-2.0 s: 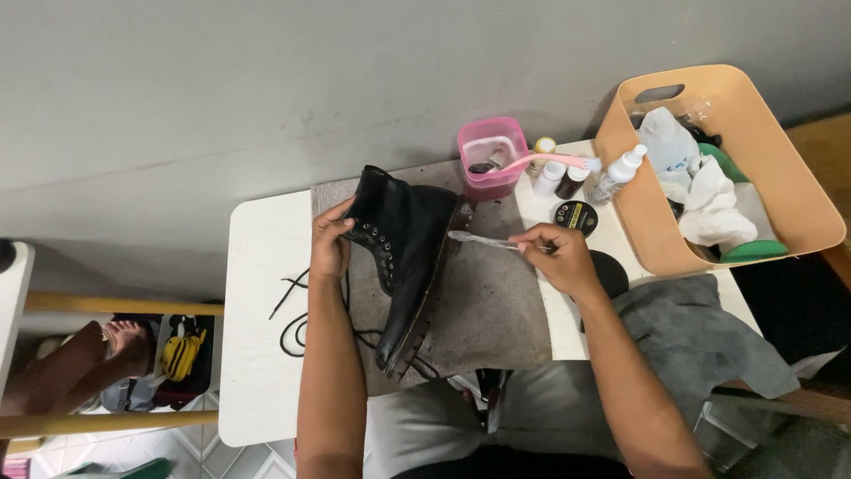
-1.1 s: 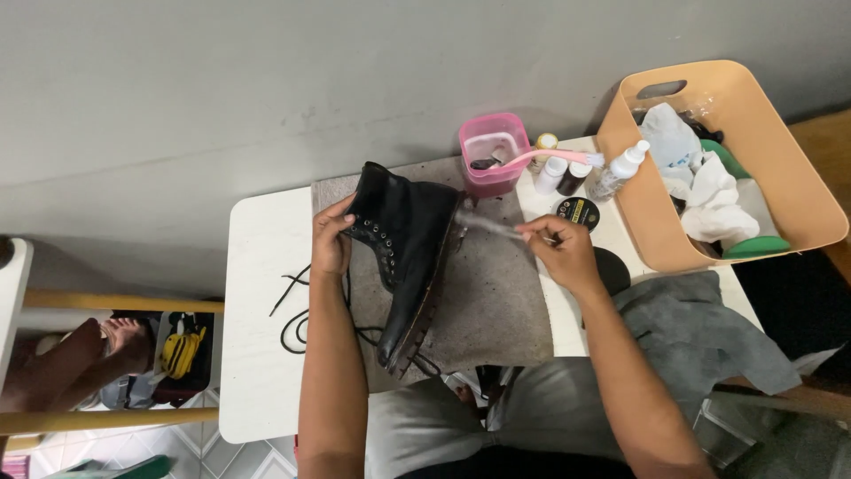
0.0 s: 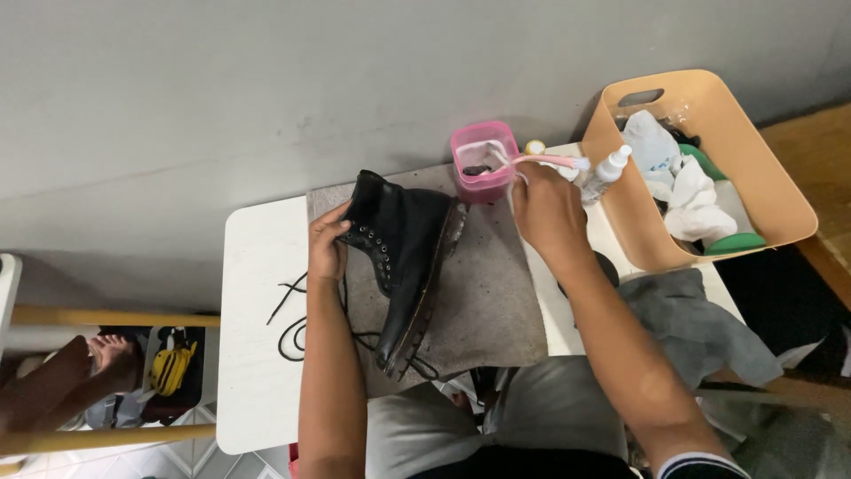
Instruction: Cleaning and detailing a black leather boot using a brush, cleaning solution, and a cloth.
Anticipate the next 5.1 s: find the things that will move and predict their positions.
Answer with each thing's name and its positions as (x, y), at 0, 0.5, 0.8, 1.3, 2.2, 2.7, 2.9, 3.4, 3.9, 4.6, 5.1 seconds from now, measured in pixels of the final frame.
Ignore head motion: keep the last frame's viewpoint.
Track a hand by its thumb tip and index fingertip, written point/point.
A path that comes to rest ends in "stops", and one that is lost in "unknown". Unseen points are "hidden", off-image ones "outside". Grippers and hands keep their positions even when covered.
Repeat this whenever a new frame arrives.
clear white toothbrush: (512, 169) (504, 179) (492, 237) (500, 222) (501, 223) (500, 225) (492, 241) (481, 274) (494, 249) (491, 244) (520, 165)
right hand: (520, 181)/(519, 174) (517, 187)/(514, 180) (520, 233)/(508, 224) (520, 233)/(511, 226) (519, 233)/(511, 225) (515, 244)/(506, 234) (511, 255)/(504, 246) (504, 277)/(498, 270) (512, 264)/(506, 255) (512, 253)/(507, 242) (528, 178)/(523, 168)

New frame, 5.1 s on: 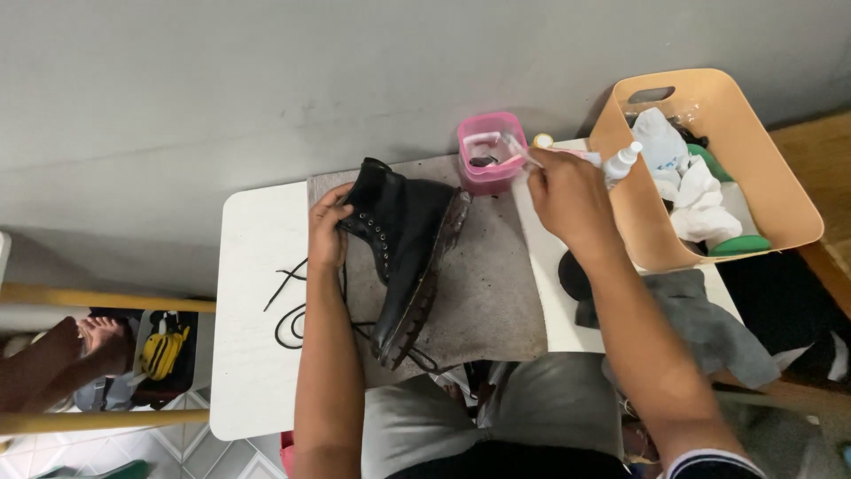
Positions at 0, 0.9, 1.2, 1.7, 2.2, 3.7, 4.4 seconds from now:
clear white toothbrush: (527, 156) (486, 244) (490, 238) (476, 268) (498, 223) (501, 224) (507, 216)
right hand: (535, 169)/(530, 159) (509, 241)/(504, 229) (506, 255)/(501, 245) (499, 265)/(495, 257) (513, 241)/(508, 232) (521, 228)/(515, 219) (521, 230)/(515, 221)

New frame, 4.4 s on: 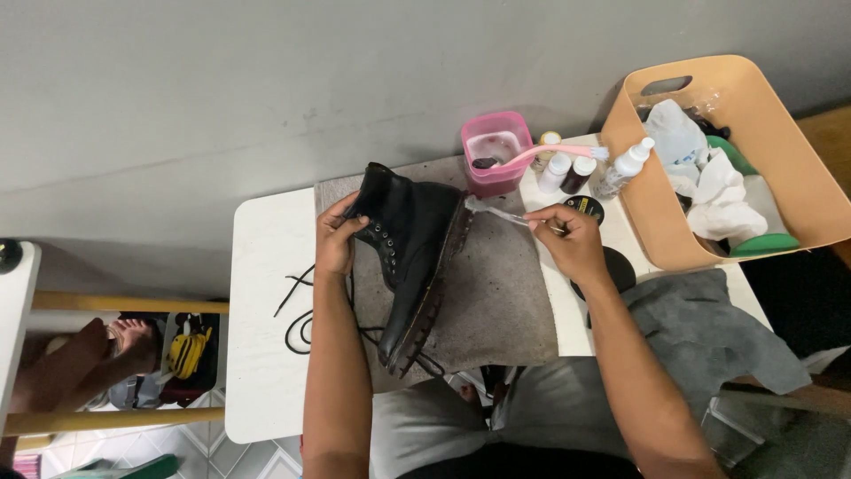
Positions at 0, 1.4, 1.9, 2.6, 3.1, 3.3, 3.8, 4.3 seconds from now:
clear white toothbrush: (513, 218) (510, 221) (527, 191) (522, 168) (499, 230) (501, 229) (499, 233) (510, 216)
right hand: (528, 233)/(522, 224) (527, 226)/(523, 219) (542, 209)/(537, 198) (534, 180)/(531, 173) (521, 226)/(516, 219) (522, 228)/(516, 221) stops

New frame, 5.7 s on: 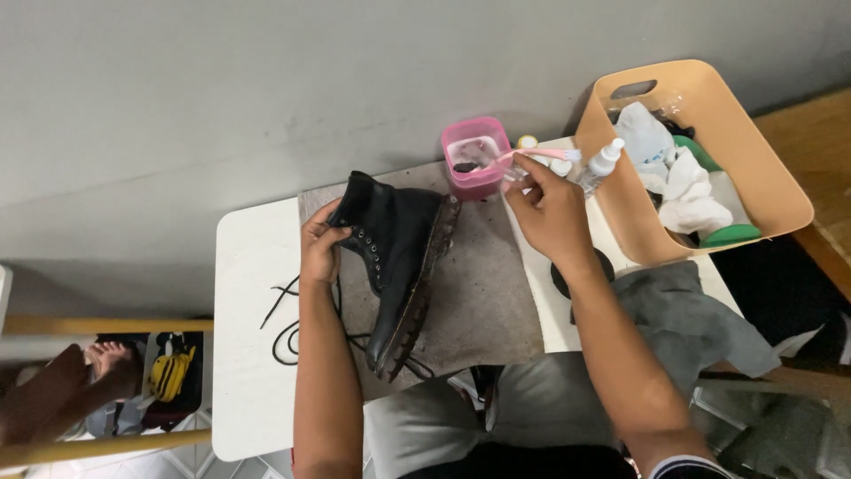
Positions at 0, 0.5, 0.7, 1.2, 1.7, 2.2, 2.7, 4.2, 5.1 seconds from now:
white spray bottle: (600, 165) (599, 160) (593, 169) (585, 226) (499, 266) (490, 266) (493, 262) (591, 172) (593, 172)
left hand: (350, 231)/(344, 198) (351, 229)/(344, 196) (350, 229)/(345, 196) (345, 224)/(341, 199) (343, 226)/(341, 201) (344, 225)/(342, 200) (345, 225)/(342, 199) (370, 221)/(349, 189) (362, 207)/(359, 198)
right hand: (516, 191)/(517, 164) (589, 164)/(630, 137) (581, 165)/(601, 161) (574, 226)/(594, 204) (484, 265)/(507, 216) (478, 259)/(482, 211) (479, 252)/(482, 209) (576, 176)/(614, 140) (510, 174)/(512, 169)

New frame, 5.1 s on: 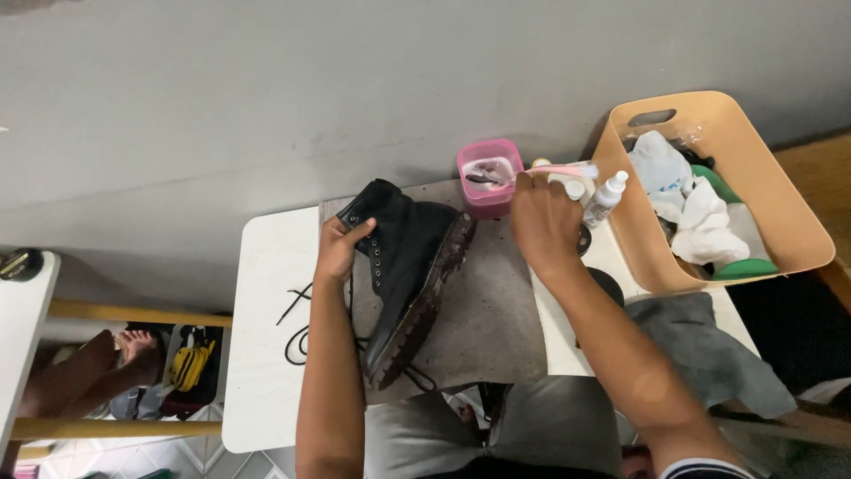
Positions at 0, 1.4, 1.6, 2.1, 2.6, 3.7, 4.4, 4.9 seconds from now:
clear white toothbrush: (503, 182) (485, 228) (484, 224) (487, 235) (486, 239) (491, 225) (487, 233) (481, 246)
left hand: (375, 220)/(373, 211) (360, 215)/(354, 214) stops
right hand: (520, 196)/(522, 191) (506, 232)/(495, 230) (501, 232)/(493, 226) (503, 240)/(495, 236) (508, 238)/(498, 231) (509, 237)/(501, 231) (506, 245)/(498, 239) (503, 249)/(497, 242)

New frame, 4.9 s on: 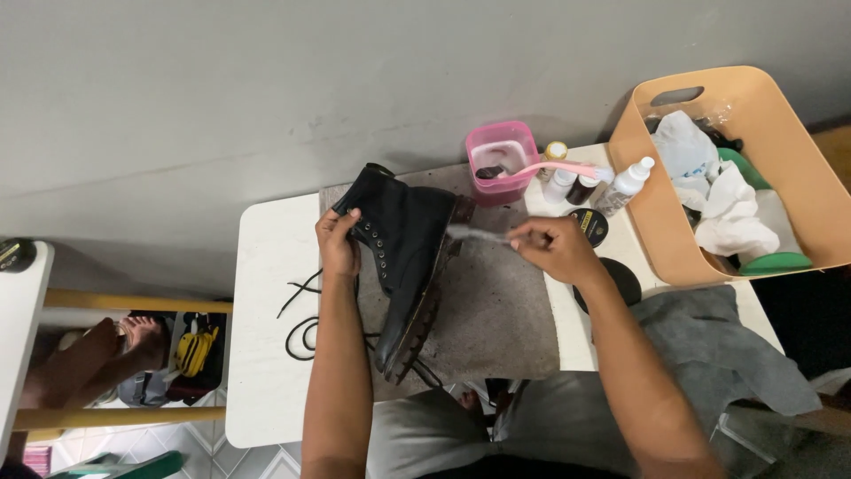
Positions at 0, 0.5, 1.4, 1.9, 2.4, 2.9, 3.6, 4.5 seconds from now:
clear white toothbrush: (495, 237) (488, 251) (487, 263) (484, 274) (497, 242) (527, 165) (526, 183) (497, 238)
right hand: (518, 239)/(512, 232) (511, 257)/(504, 252) (505, 277)/(499, 268) (504, 279)/(498, 269) (512, 260)/(506, 251) (533, 183)/(539, 185) (542, 202)/(538, 199) (517, 243)/(510, 236)

